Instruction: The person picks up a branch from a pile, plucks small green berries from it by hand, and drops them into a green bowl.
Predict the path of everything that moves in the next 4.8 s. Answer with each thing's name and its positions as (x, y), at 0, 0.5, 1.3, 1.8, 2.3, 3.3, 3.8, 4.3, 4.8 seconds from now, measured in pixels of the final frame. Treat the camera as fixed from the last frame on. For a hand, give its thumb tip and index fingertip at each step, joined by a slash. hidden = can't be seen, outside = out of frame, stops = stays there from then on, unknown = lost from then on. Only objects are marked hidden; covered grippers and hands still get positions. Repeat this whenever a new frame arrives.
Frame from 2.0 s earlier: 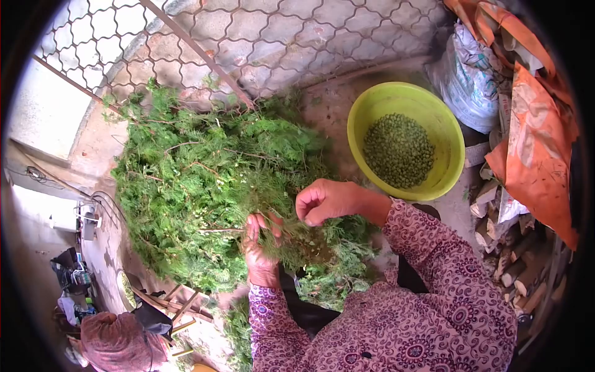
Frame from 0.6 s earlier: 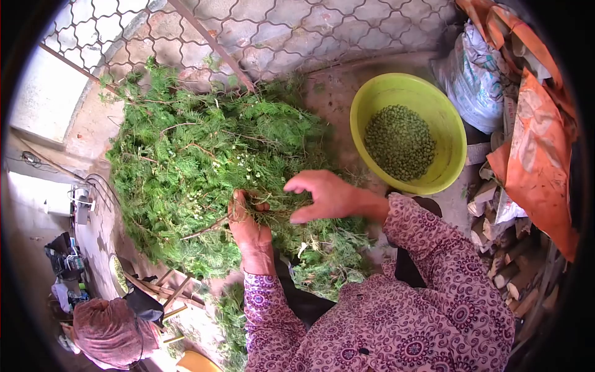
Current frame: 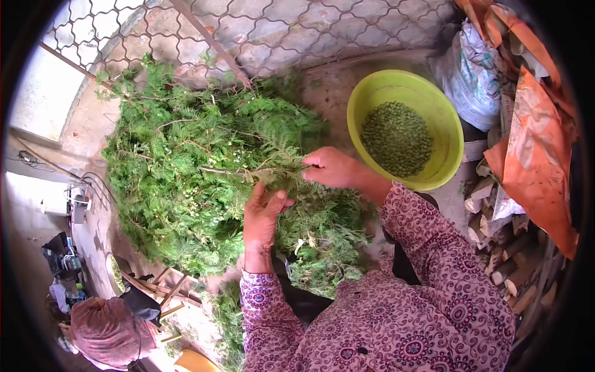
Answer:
cypress branch with pale green berries: (284, 171) (307, 199) (279, 172) (275, 178) (269, 179) (274, 180) (269, 179) (275, 180) (266, 188)
left hand: (282, 192)/(272, 178) (313, 210)/(296, 176) (283, 181)/(281, 176) (288, 184)/(290, 183) (267, 182)/(271, 192) (274, 185)/(277, 196) (271, 183)/(275, 191) (283, 186)/(283, 197) (266, 191)/(267, 203)
right hand: (306, 176)/(308, 171) (313, 204)/(314, 199) (315, 159)/(317, 151) (303, 176)/(300, 170) (299, 178)/(298, 175) (308, 190)/(300, 191) (300, 174)/(293, 177) (300, 176)/(301, 177) (298, 179)/(298, 179)

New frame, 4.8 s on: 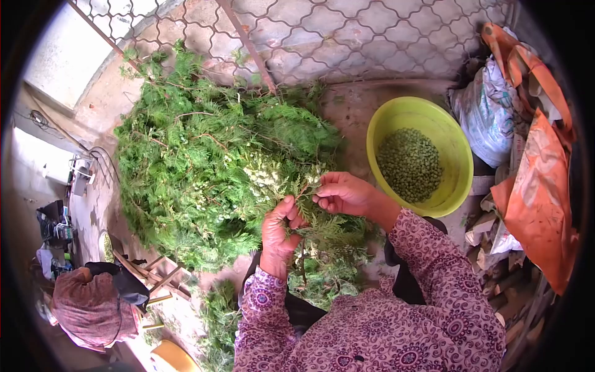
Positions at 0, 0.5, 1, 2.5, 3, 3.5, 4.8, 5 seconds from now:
cypress branch with pale green berries: (287, 193) (292, 191) (294, 192) (303, 190) (299, 198) stops
left hand: (287, 196)/(286, 207) (294, 197)/(293, 207) (298, 199)/(296, 209) (315, 196)/(311, 208) (309, 206)/(303, 217) (314, 208)/(307, 215) (301, 203)/(298, 213) (303, 204)/(298, 217)
right hand: (319, 190)/(319, 189) (319, 190)/(315, 185) (378, 138)/(380, 129) (348, 171)/(346, 167) (388, 141)/(392, 135) (331, 195)/(333, 196) (327, 190)/(321, 182) (326, 187)/(323, 184)

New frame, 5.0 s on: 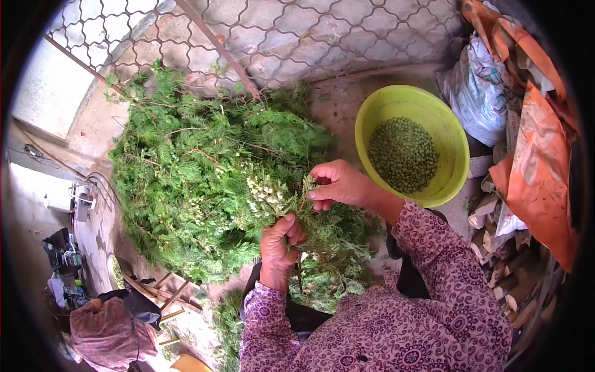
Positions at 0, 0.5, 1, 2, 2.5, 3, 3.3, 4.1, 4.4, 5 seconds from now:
cypress branch with pale green berries: (285, 207) (288, 207) (285, 211) (281, 211) (279, 208) (279, 207) (284, 205) (290, 198) (294, 197) (298, 195)
left hand: (289, 214)/(287, 227) (297, 214)/(294, 228) (294, 219)/(290, 230) (288, 218)/(284, 230) (282, 214)/(279, 229) (284, 214)/(282, 228) (289, 213)/(286, 227) (307, 209)/(303, 209) (295, 204)/(299, 201) (304, 201)/(306, 198)
right hand: (311, 194)/(308, 190) (319, 195)/(325, 193) (322, 187)/(320, 179) (335, 146)/(339, 151) (312, 181)/(310, 189) (314, 191)/(314, 190) (323, 187)/(322, 186) (412, 137)/(414, 133) (360, 161)/(358, 149) (326, 199)/(320, 183)

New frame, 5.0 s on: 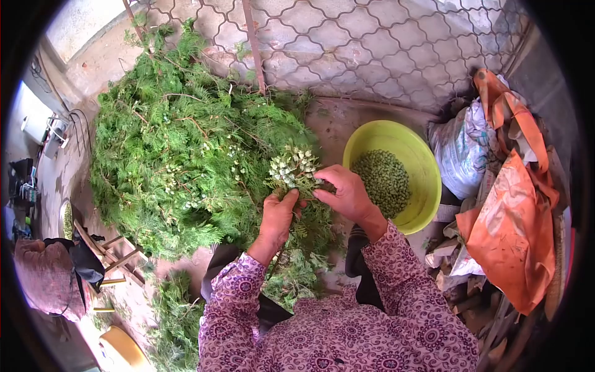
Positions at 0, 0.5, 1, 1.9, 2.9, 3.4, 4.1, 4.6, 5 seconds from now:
left hand: (297, 190)/(299, 188) (298, 187)/(299, 186) (291, 186)/(289, 185) (297, 195)/(294, 197) (297, 198)/(295, 199) (289, 195)/(286, 197) (300, 196)/(298, 189) (291, 191)/(288, 188) (296, 197)/(294, 192)
right hand: (319, 193)/(320, 176) (321, 190)/(321, 179) (323, 176)/(324, 172) (320, 192)/(313, 194) (316, 184)/(315, 180) (378, 155)/(378, 146) (305, 192)/(309, 184) (318, 178)/(314, 177) (315, 185)/(308, 173)

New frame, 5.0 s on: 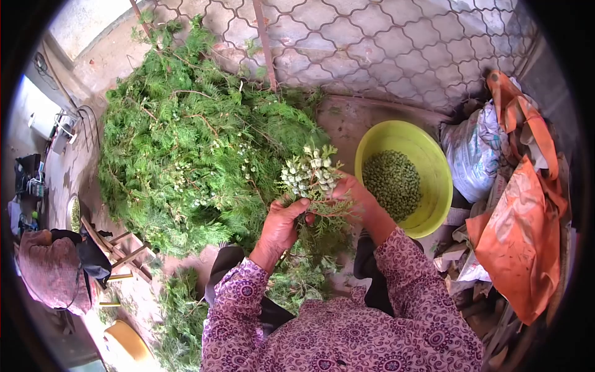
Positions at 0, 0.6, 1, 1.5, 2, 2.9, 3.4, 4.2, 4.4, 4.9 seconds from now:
left hand: (307, 201)/(305, 196) (304, 195)/(300, 190) (307, 199)/(307, 193) (308, 202)/(310, 197) (308, 196)/(309, 192) (311, 196)/(312, 194) (313, 199)/(314, 198) (296, 195)/(295, 193) (300, 197)/(299, 194) (305, 201)/(304, 198)
right hand: (327, 190)/(320, 177) (344, 172)/(343, 165) (314, 199)/(316, 191) (319, 202)/(319, 205) (406, 155)/(410, 146) (329, 192)/(334, 171) (330, 182)/(333, 171) (333, 187)/(326, 181) (324, 192)/(316, 187) (335, 180)/(326, 173)

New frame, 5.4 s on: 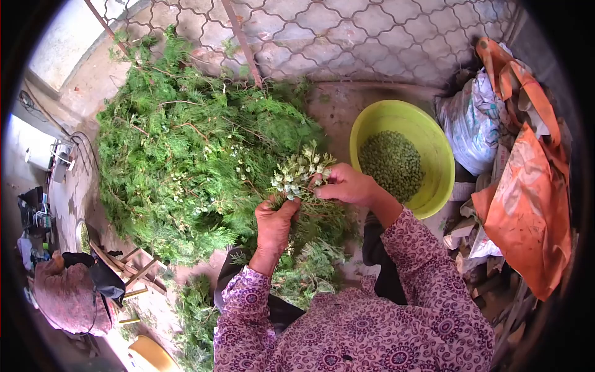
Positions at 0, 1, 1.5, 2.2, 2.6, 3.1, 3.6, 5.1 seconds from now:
cypress branch with pale green berries: (302, 185) (307, 183) (306, 186) (311, 203) (316, 217) (322, 223) (322, 231) (354, 267)
left hand: (297, 199)/(296, 196) (301, 196)/(301, 191) (306, 198)/(309, 196) (309, 204)/(311, 201) (311, 219)/(315, 218) (310, 223)/(313, 222) (308, 226)/(311, 227) (340, 269)/(349, 274)
right hand: (318, 195)/(315, 191) (338, 165)/(338, 153) (311, 199)/(313, 182) (322, 198)/(318, 201) (331, 209)/(324, 210) (327, 187)/(324, 194) (328, 194)/(325, 189) (434, 156)/(432, 149)

